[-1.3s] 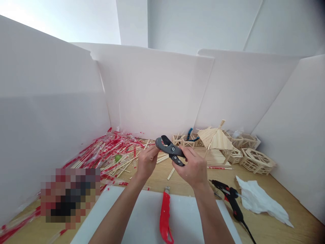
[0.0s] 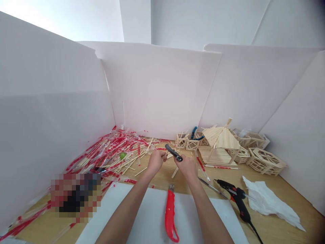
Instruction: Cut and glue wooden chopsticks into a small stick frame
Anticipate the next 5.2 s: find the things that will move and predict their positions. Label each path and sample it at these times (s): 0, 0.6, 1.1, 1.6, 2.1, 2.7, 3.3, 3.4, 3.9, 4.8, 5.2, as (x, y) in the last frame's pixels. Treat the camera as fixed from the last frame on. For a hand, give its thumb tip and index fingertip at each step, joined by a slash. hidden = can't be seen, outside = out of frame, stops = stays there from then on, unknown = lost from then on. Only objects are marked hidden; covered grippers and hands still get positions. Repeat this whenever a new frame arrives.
black-handled cutting shears: (176, 155) (192, 160) (197, 164) stops
short cut pair of wooden chopsticks: (167, 155) (168, 156) (171, 159) (173, 160) (165, 144) (167, 149) (168, 160) (170, 161) (180, 154) (193, 155) (182, 162)
longer pair of wooden chopsticks: (175, 172) (175, 172) (175, 172) (175, 172) (175, 172) (175, 172) (175, 172) (175, 172) (175, 172) (190, 164) (213, 156)
left hand: (166, 157)/(167, 161) (170, 150)/(170, 148) (174, 151)/(175, 148) (177, 155)/(178, 152) (163, 142)/(163, 140) (168, 145)/(168, 142) (171, 160)/(172, 158) (172, 161)/(173, 159) (175, 164)/(176, 162) (174, 173)/(174, 171) (178, 159)/(175, 158)
right hand: (177, 157)/(181, 161) (191, 164)/(198, 162) (184, 147)/(181, 147) (178, 148)/(177, 148) (173, 152)/(172, 152) (170, 157)/(169, 158) (169, 166)/(169, 166) (171, 166)/(171, 164) (184, 152)/(183, 154) (197, 150)/(196, 151) (189, 153)/(188, 153)

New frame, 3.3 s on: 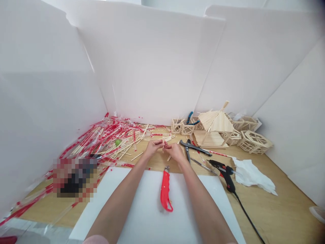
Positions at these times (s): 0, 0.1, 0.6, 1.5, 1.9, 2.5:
short cut pair of wooden chopsticks: (164, 145) (165, 146) (175, 139) (187, 139) (177, 146) (179, 146)
longer pair of wooden chopsticks: (170, 157) (170, 157) (170, 157) (182, 148) (198, 134) hidden
left hand: (166, 145)/(167, 143) (167, 145)/(168, 144) (171, 148)/(171, 146) (170, 156)/(169, 155) (173, 144)/(170, 143) (179, 143)/(178, 144)
right hand: (164, 150)/(164, 150) (166, 150)/(166, 149) (179, 137)/(178, 138) (192, 134)/(191, 136) (184, 138)/(183, 138) (186, 137)/(184, 138)

